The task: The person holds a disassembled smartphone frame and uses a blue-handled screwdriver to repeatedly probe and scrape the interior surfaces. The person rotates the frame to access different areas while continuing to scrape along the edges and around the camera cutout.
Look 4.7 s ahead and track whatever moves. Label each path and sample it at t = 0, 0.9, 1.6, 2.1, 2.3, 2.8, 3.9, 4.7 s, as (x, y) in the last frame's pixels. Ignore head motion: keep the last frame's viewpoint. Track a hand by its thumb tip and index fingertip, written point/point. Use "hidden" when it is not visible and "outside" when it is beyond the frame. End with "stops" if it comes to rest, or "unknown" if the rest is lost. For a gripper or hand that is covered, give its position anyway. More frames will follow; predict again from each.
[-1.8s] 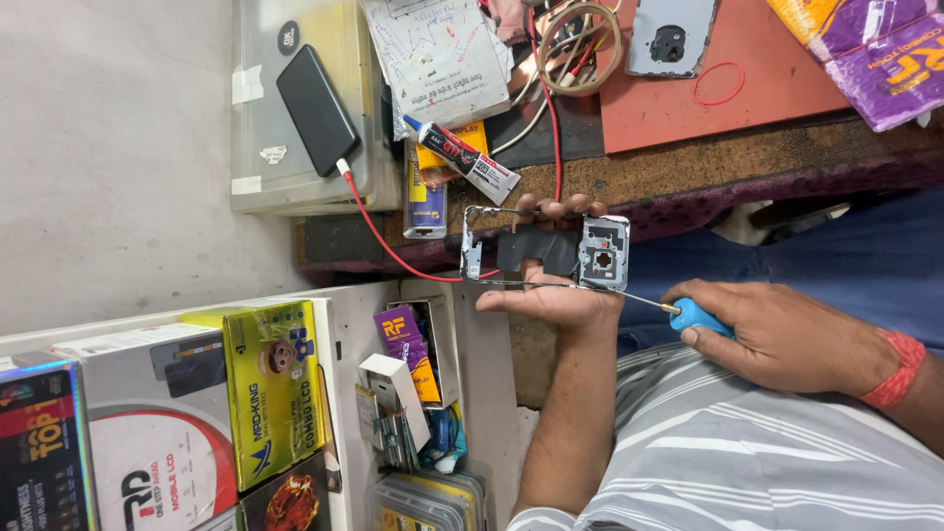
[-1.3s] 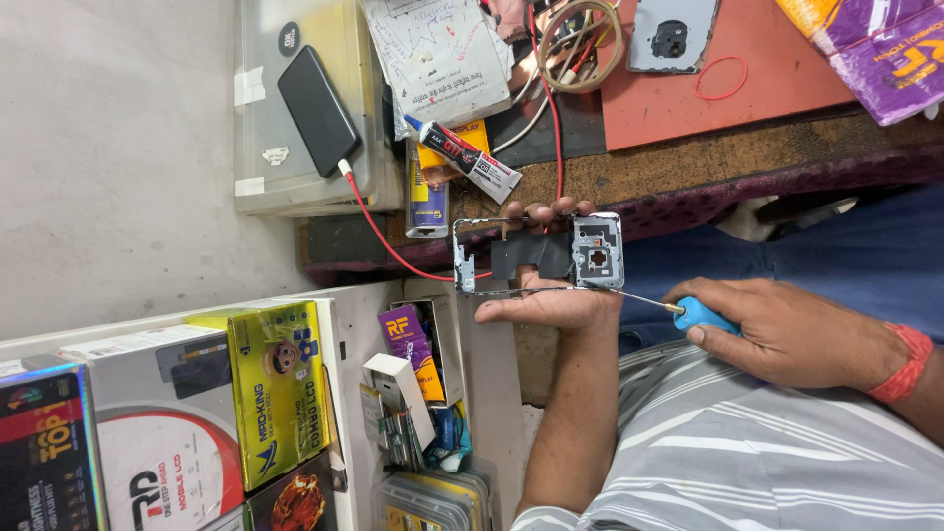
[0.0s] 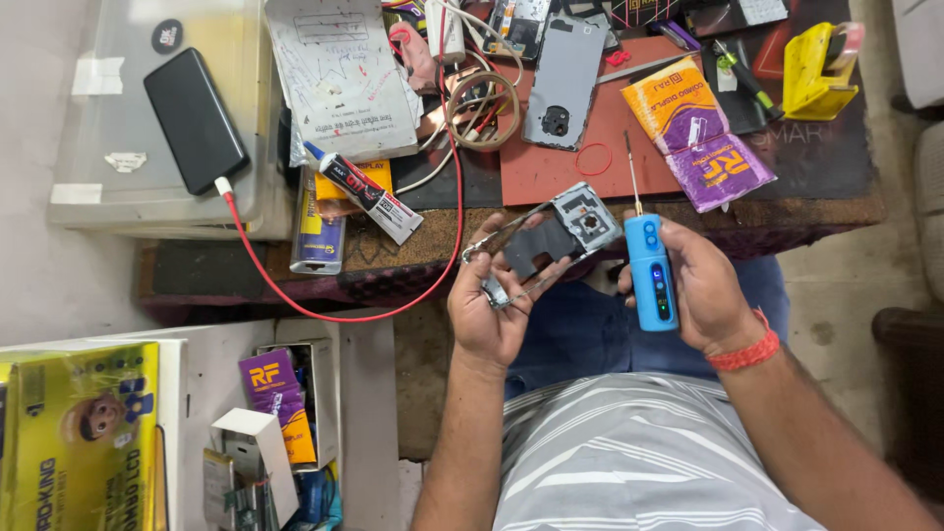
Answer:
disassembled smartphone frame: (543, 240) (529, 232) (528, 228) (529, 227) (529, 226) (529, 229) stops
blue-handled electric screwdriver: (646, 248) (628, 323) (603, 333) (611, 321) (606, 328) (626, 310) (619, 316) (592, 324)
right hand: (665, 228)/(628, 227) (624, 329)/(605, 300) (602, 344)/(583, 313) (612, 334)/(590, 304) (607, 340)/(584, 311) (633, 293)/(602, 293) (610, 321)/(605, 308) (585, 329)/(579, 312)

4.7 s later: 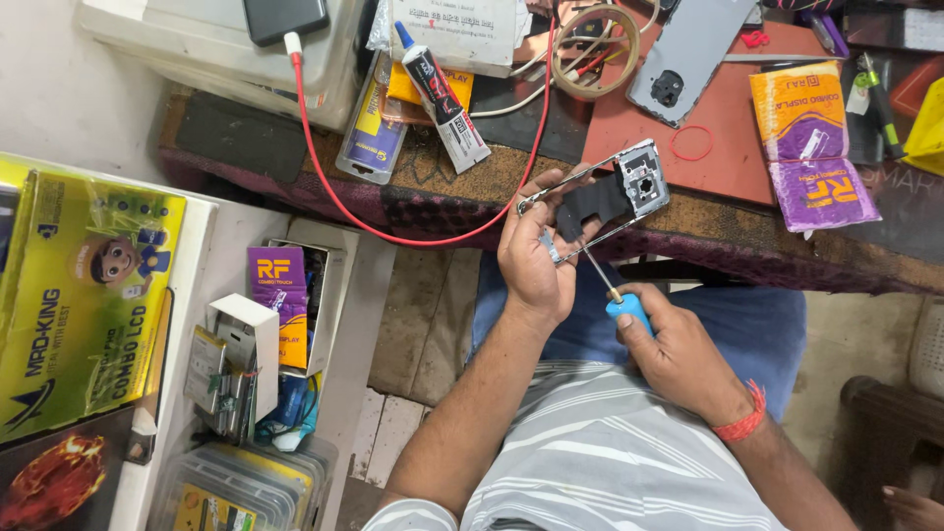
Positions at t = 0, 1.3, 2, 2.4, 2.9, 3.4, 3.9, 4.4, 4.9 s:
disassembled smartphone frame: (593, 202) (591, 203) (592, 203) (593, 201) (591, 201) (592, 200) (585, 202) (577, 201) (573, 203)
left hand: (538, 208)/(553, 179) (538, 206)/(551, 177) (540, 209)/(550, 177) (539, 210)/(549, 178) (539, 210)/(550, 179) (539, 210)/(547, 181) (523, 208)/(538, 180) (508, 206)/(529, 182) (504, 205)/(527, 179)
right hand: (619, 317)/(615, 297) (626, 328)/(623, 306) (624, 335)/(620, 311) (615, 336)/(613, 312) (623, 322)/(623, 300) (615, 324)/(614, 301) (622, 318)/(626, 291) (624, 321)/(631, 295) (630, 315)/(638, 289)

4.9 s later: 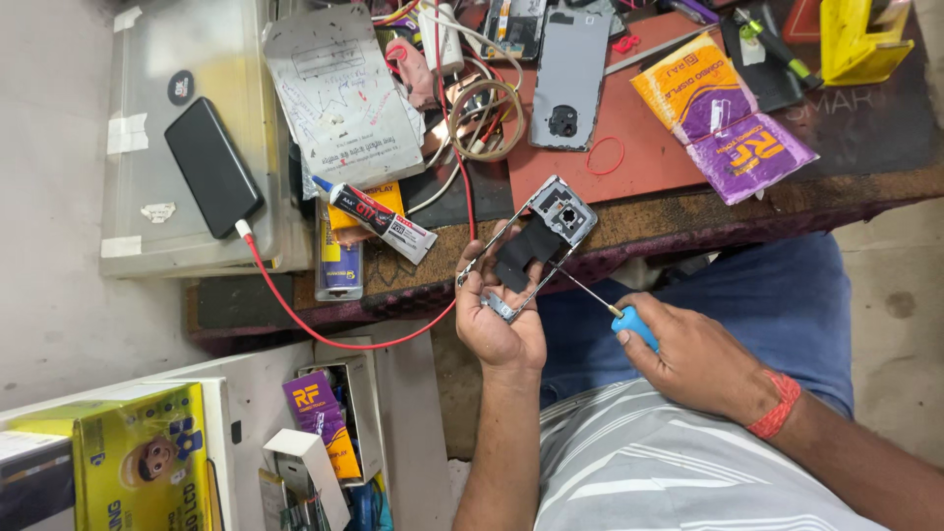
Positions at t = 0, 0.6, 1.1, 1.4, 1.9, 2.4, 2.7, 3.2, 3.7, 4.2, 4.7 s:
blue-handled electric screwdriver: (631, 324) (642, 303) (643, 300) (641, 306) (629, 307) (643, 292) (643, 297) (640, 301) (629, 313) (625, 327) (628, 323)
right hand: (622, 332)/(623, 302) (632, 310)/(639, 297) (631, 309)/(637, 293) (630, 312)/(633, 296) (622, 313)/(621, 297) (633, 296)/(636, 283) (635, 306)/(635, 289) (631, 307)/(630, 290) (623, 322)/(617, 304) (617, 333)/(612, 314) (615, 333)/(618, 315)

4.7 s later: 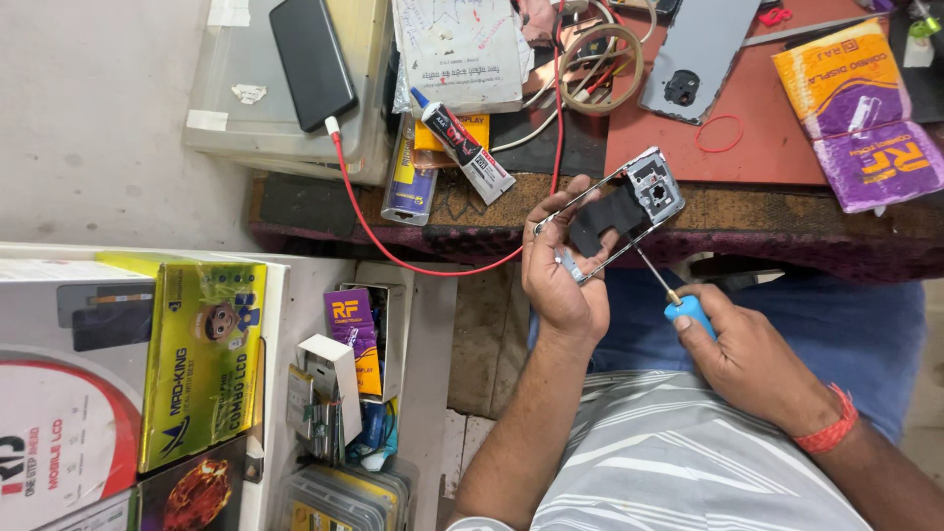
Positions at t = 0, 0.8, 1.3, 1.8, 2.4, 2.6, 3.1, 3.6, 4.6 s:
disassembled smartphone frame: (608, 217) (616, 212) (625, 201) stops
blue-handled electric screwdriver: (686, 313) (665, 336) (717, 319) (695, 330) (719, 340) (730, 343) (724, 342) (703, 348) (806, 353)
left hand: (552, 222)/(560, 199) (542, 228)/(560, 204) (636, 228)/(621, 206) (637, 234)/(652, 244) (550, 222)/(556, 223) (618, 239)/(624, 238) (653, 240)/(686, 231) (616, 229)/(627, 231) (622, 226)/(597, 157)
right hand: (671, 319)/(676, 303) (660, 351)/(643, 320) (737, 301)/(682, 290) (709, 314)/(660, 315) (747, 320)/(681, 327) (758, 322)/(686, 324) (742, 328)/(684, 319) (721, 336)/(665, 339) (841, 345)/(766, 316)

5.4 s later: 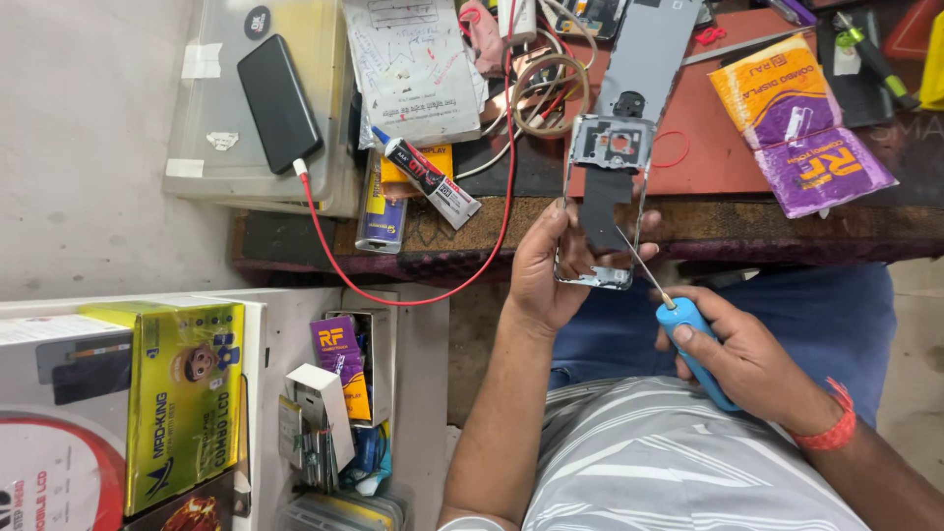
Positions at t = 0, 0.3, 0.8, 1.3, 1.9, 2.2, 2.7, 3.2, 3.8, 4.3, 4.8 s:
disassembled smartphone frame: (605, 201) (557, 192) (538, 209) (531, 213) (531, 210) (543, 207) (572, 222) stops
blue-handled electric screwdriver: (683, 322) (675, 333) (652, 329) (643, 321) (654, 328) (666, 315) (687, 335) (689, 334) (694, 334) (698, 328) (691, 323)
left hand: (558, 208)/(582, 221) (544, 214)/(562, 170) (531, 220)/(545, 173) (521, 223)/(541, 174) (521, 221)/(546, 176) (534, 205)/(571, 175) (549, 208)/(577, 203) (544, 205)/(577, 201) (546, 206)/(577, 200) (543, 204)/(574, 198) (536, 205)/(572, 201)
right hand: (677, 332)/(654, 301) (662, 347)/(660, 305) (642, 341)/(647, 303) (629, 339)/(632, 300) (639, 337)/(647, 299) (651, 331)/(660, 294) (676, 353)/(676, 310) (677, 352)/(672, 309) (684, 353)/(681, 307) (684, 349)/(680, 300) (678, 341)/(674, 295)

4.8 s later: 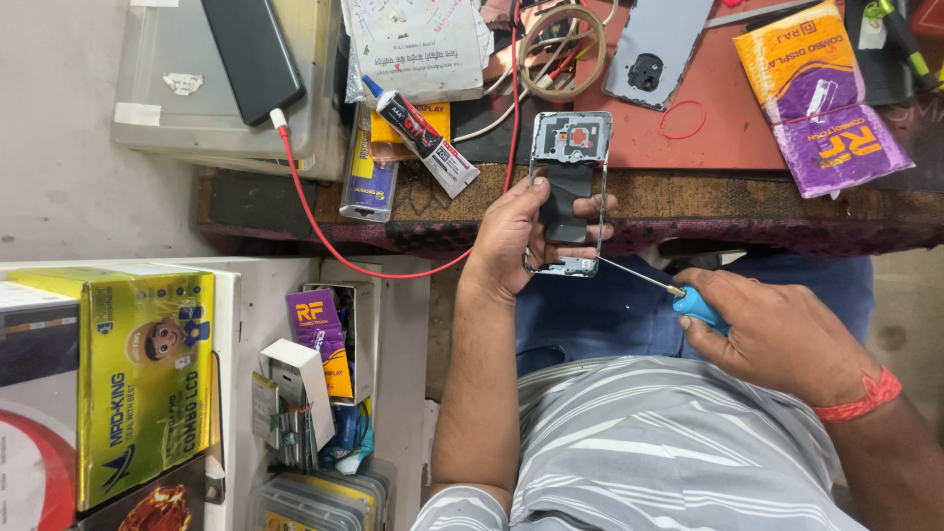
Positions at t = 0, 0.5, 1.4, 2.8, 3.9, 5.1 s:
disassembled smartphone frame: (566, 195) (565, 187) (516, 207) (607, 189) (615, 186) (619, 185)
blue-handled electric screwdriver: (695, 304) (693, 304) (651, 322) (716, 276) (691, 298) (670, 305)
left hand: (540, 175)/(577, 173) (539, 173)/(583, 167) (456, 241)/(514, 148) (548, 184)/(554, 202) (556, 187)/(562, 207) (555, 181)/(566, 203)
right hand: (681, 321)/(678, 275) (678, 328)/(675, 279) (633, 339)/(635, 293) (703, 277)/(713, 242) (684, 304)/(696, 271) (664, 312)/(672, 280)

